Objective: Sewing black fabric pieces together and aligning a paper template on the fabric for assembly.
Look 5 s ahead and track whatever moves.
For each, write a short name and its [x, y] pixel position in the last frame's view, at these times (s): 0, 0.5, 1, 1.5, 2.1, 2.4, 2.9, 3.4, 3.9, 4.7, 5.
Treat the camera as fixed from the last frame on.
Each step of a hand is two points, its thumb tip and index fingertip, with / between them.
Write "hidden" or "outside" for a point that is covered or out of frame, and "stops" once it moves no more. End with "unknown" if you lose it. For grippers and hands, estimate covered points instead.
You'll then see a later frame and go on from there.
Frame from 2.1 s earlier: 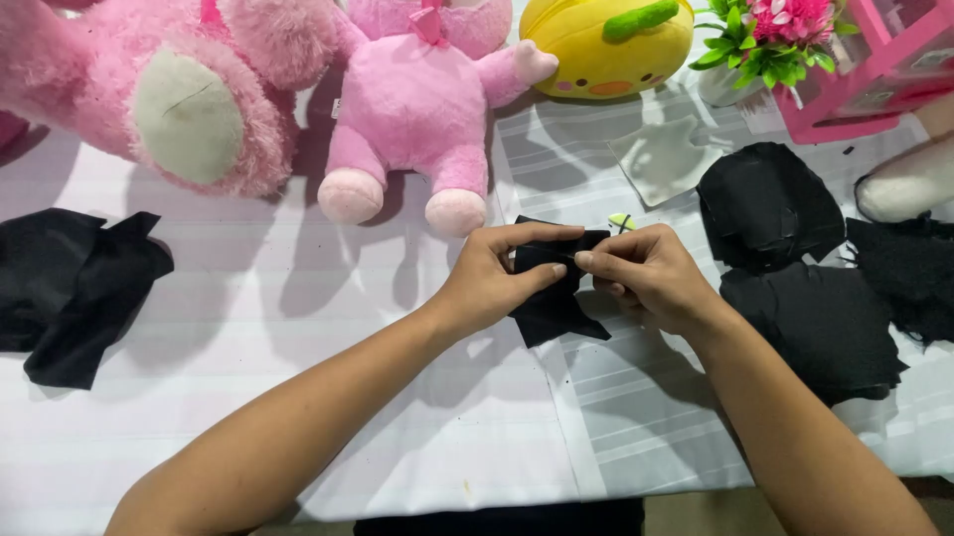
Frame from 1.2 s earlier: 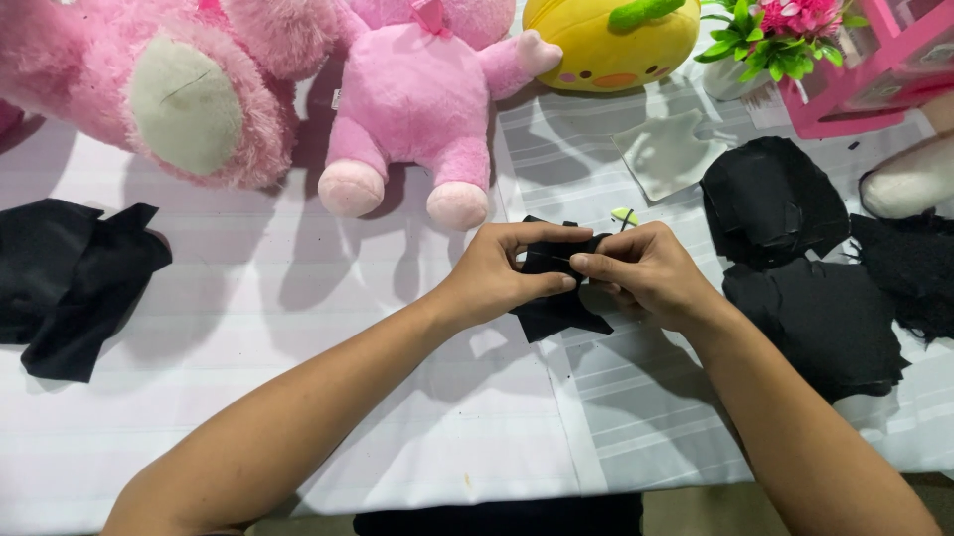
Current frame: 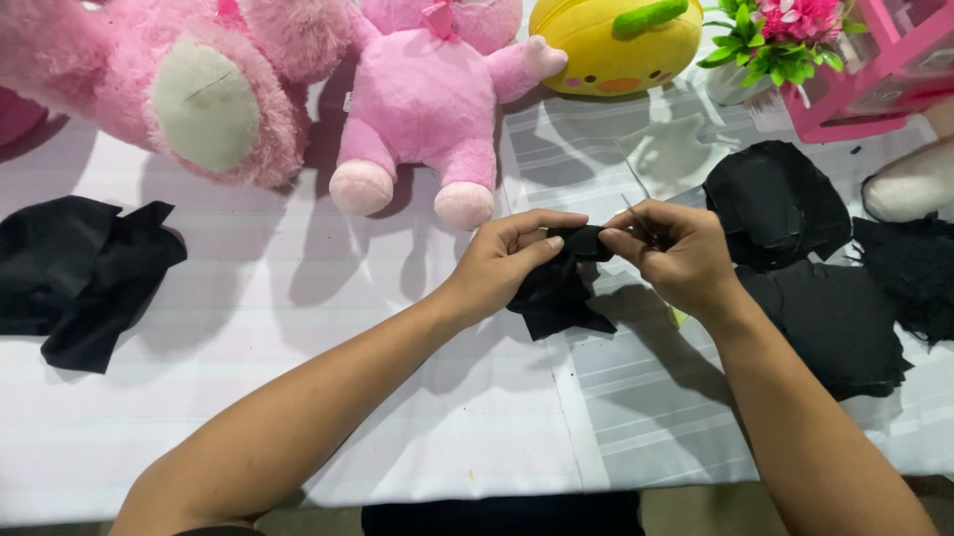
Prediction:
small black fabric piece: [581, 243] [588, 240] [574, 240] [573, 248] [573, 249] [574, 249] [574, 250] [585, 244] [632, 188] [585, 242] [587, 273]
black thread snips: [644, 226] [654, 217] [620, 254] [604, 259] [599, 261] [599, 262] [597, 264] [658, 201] [711, 190] [675, 269] [679, 349]
left hand: [552, 239]/[578, 218] [560, 245]/[573, 236] [566, 251]/[580, 213] [576, 263]/[591, 218] [575, 265]/[592, 219] [576, 268]/[594, 220] [579, 272]/[593, 222] [550, 232]/[570, 210] [579, 260]/[601, 224] [555, 289]/[567, 212] [583, 271]/[601, 230]
right hand: [602, 236]/[605, 230] [611, 228]/[611, 227] [608, 254]/[586, 272] [596, 255]/[597, 288] [592, 253]/[612, 288] [591, 256]/[613, 290] [585, 255]/[609, 287] [635, 233]/[637, 231] [661, 188]/[654, 186] [594, 238]/[606, 239] [590, 284]/[588, 266]

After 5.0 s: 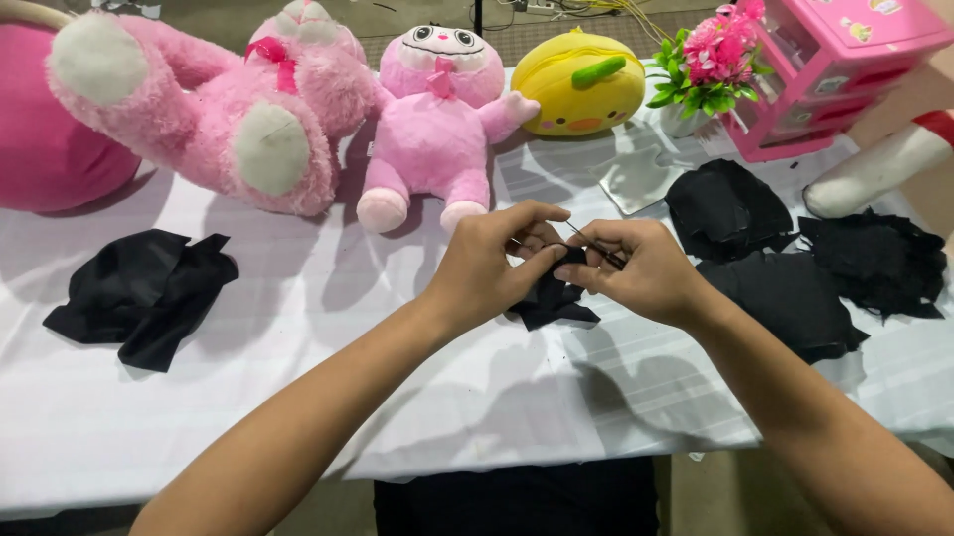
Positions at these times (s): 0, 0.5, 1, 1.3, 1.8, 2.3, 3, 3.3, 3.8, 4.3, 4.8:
small black fabric piece: [568, 265] [642, 295] [738, 296] [777, 255] [808, 281] [786, 298] stops
black fabric rectangle: [549, 305] [549, 305] [549, 305] [549, 305] [549, 305] [549, 305] [551, 297] [532, 272] [519, 256] [520, 253] [523, 260]
black thread snips: [602, 250] [736, 288] [844, 287] [902, 243] [930, 288] [937, 326] [699, 291] [595, 275] stops
left hand: [558, 252]/[568, 217] [665, 269]/[666, 268] [729, 281]/[746, 268] [751, 239]/[755, 238] [773, 291]/[774, 302] [663, 300]/[660, 285] [535, 289]/[533, 291] [521, 260]/[528, 266] [501, 243]/[514, 236] [490, 239]/[498, 234] [517, 258]/[519, 235]
right hand: [570, 271]/[566, 256] [683, 309]/[679, 278] [779, 299]/[766, 283] [827, 261]/[820, 244] [880, 296]/[860, 279] [892, 341]/[879, 302] [651, 250]/[630, 246] [627, 263]/[630, 222] [529, 257]/[531, 221] [535, 255]/[546, 211] [548, 229]/[542, 234]

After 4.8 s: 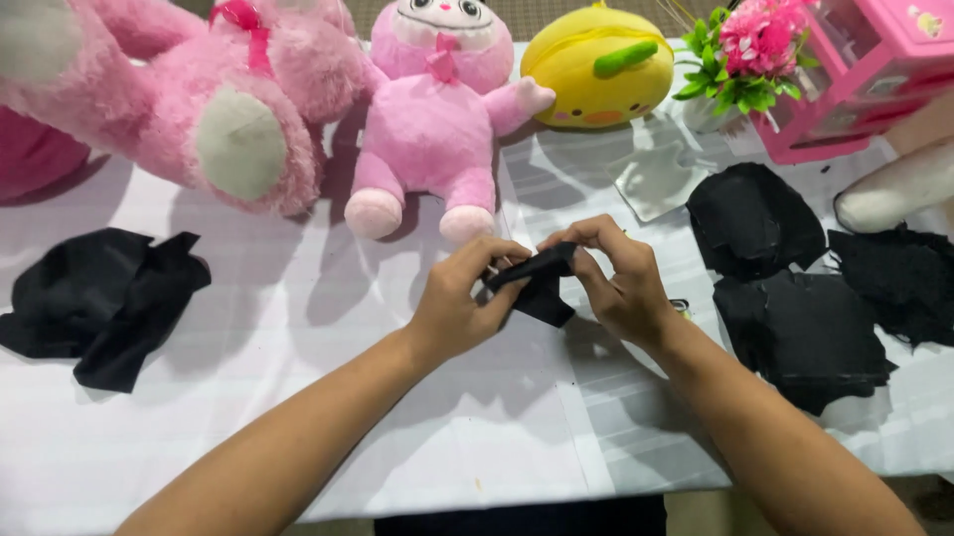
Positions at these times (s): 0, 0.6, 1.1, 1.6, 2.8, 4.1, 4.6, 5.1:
black fabric rectangle: [537, 280] [550, 292] [545, 294] [540, 302] [537, 313] [528, 322] [515, 345] [515, 345]
yellow tailor's chalk: [621, 234] [621, 234] [621, 234] [621, 234] [621, 234] [604, 241] [751, 173] [776, 180]
beige paper template: [660, 182] [660, 182] [660, 182] [660, 182] [660, 182] [660, 182] [660, 182] [688, 171]
left hand: [529, 276]/[533, 252] [512, 264]/[526, 262] [512, 273]/[517, 294] [520, 281]/[508, 280] [457, 449]/[462, 414] [519, 425]/[530, 384] [647, 241]/[649, 213] [660, 185]/[659, 186]
right hand: [565, 245]/[558, 249] [624, 217]/[611, 248] [609, 227]/[603, 258] [573, 238]/[574, 254] [672, 177]/[668, 167] [608, 244]/[607, 237] [756, 176]/[751, 155] [777, 180]/[770, 169]

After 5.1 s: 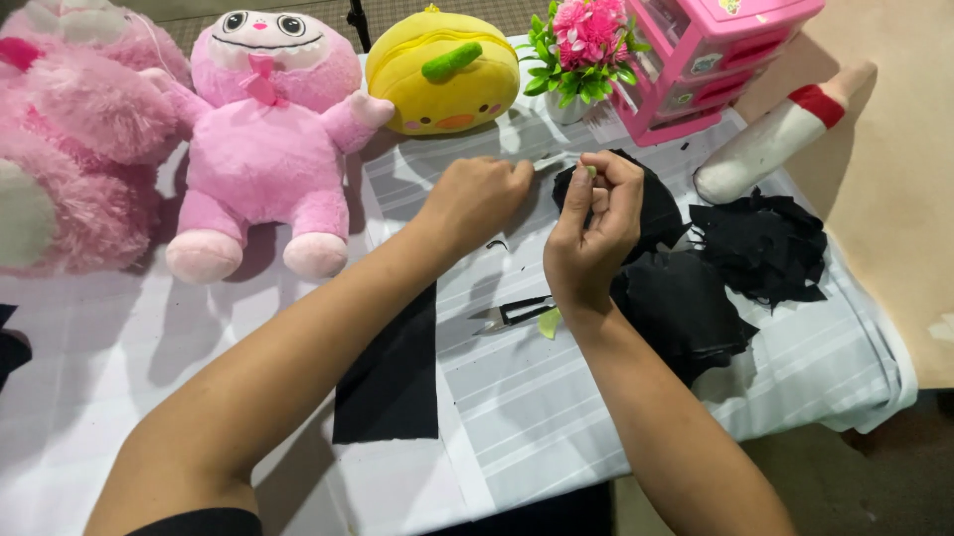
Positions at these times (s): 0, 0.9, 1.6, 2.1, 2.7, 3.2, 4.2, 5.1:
black fabric rectangle: [389, 369] [389, 369] [381, 345] [383, 371] stops
yellow tailor's chalk: [590, 171] [431, 249] [429, 274] [427, 264] [399, 279] [393, 299] [377, 306] [388, 313]
beige paper template: [540, 167] [375, 315] [394, 425] [410, 431] [338, 369] [362, 389] [372, 348] [371, 354]
left hand: [513, 185]/[513, 186] [327, 336]/[348, 306] [342, 446]/[376, 409] [364, 459]/[390, 417] [285, 415]/[304, 363] [334, 455]/[332, 377] [336, 382]/[349, 331] [347, 413]/[332, 303]
right hand: [589, 172]/[584, 161] [447, 257]/[417, 270] [437, 305]/[411, 294] [437, 297]/[409, 287] [421, 405]/[371, 280] [437, 439]/[363, 294] [394, 413]/[348, 318] [399, 389]/[364, 325]

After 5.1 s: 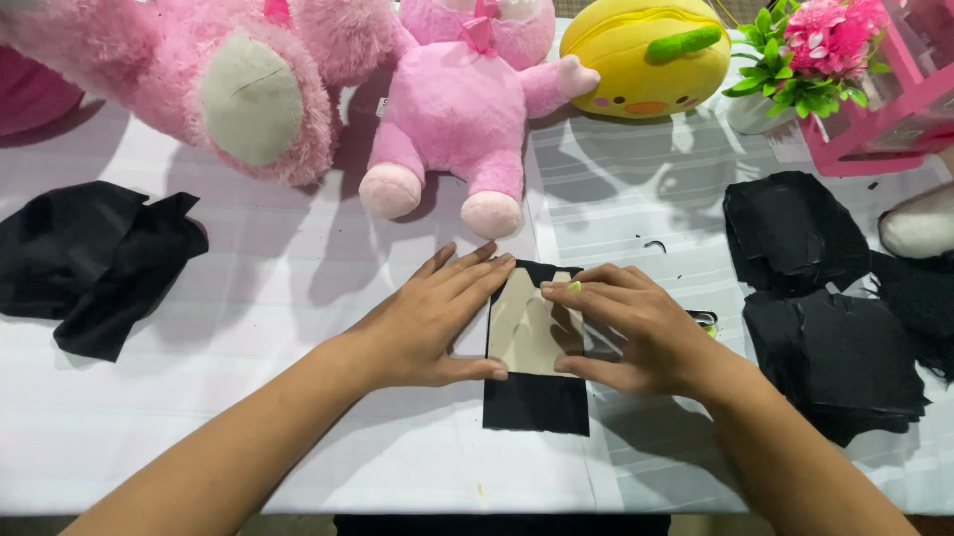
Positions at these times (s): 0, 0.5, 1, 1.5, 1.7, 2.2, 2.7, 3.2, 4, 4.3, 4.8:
yellow tailor's chalk: [574, 287] [569, 286] [570, 284] [568, 288] [566, 289] [570, 293] [567, 294] [572, 288] [599, 280] [600, 273] [602, 261]
right hand: [559, 365]/[541, 293] [552, 357]/[537, 292] [554, 355]/[538, 289] [549, 362]/[535, 295] [548, 361]/[533, 296] [551, 370]/[538, 304] [550, 361]/[535, 305] [553, 346]/[539, 298] [564, 313]/[589, 319] [600, 289]/[630, 326] [589, 302]/[575, 280]

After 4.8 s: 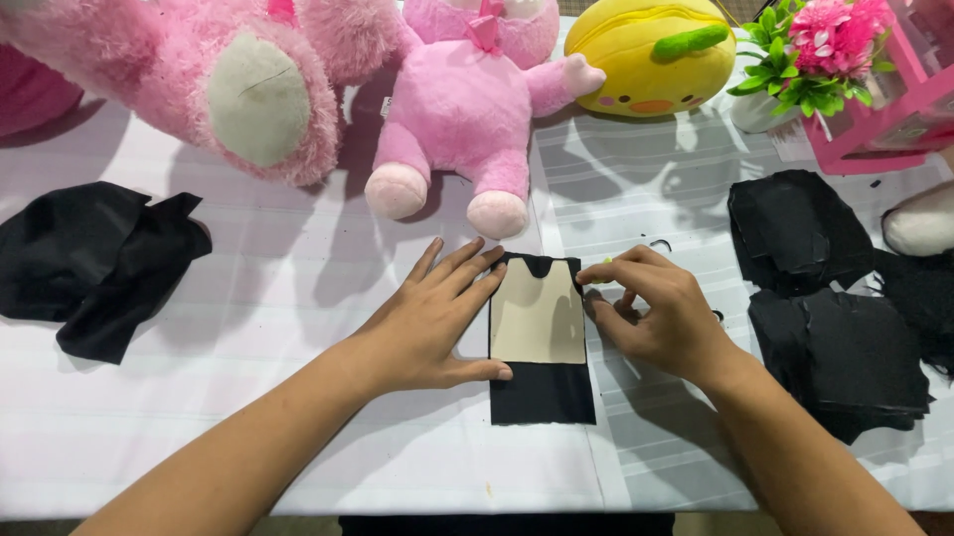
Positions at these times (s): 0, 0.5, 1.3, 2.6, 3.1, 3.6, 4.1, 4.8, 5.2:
yellow tailor's chalk: [607, 261] [599, 265] [594, 277] [593, 276] [594, 279] [601, 267] [603, 267] [605, 252] [591, 265]
left hand: [511, 376]/[509, 269] [508, 376]/[507, 268] [508, 377]/[507, 268] [510, 371]/[502, 280] [504, 369]/[510, 335] [553, 313]/[570, 276] [551, 311]/[563, 295] stops
right hand: [594, 302]/[580, 280] [580, 310]/[570, 284] [586, 298]/[576, 278] [576, 305]/[573, 277] [577, 306]/[574, 277] [581, 307]/[575, 276] [582, 296]/[577, 271] [601, 265]/[594, 239] [591, 272]/[598, 260]

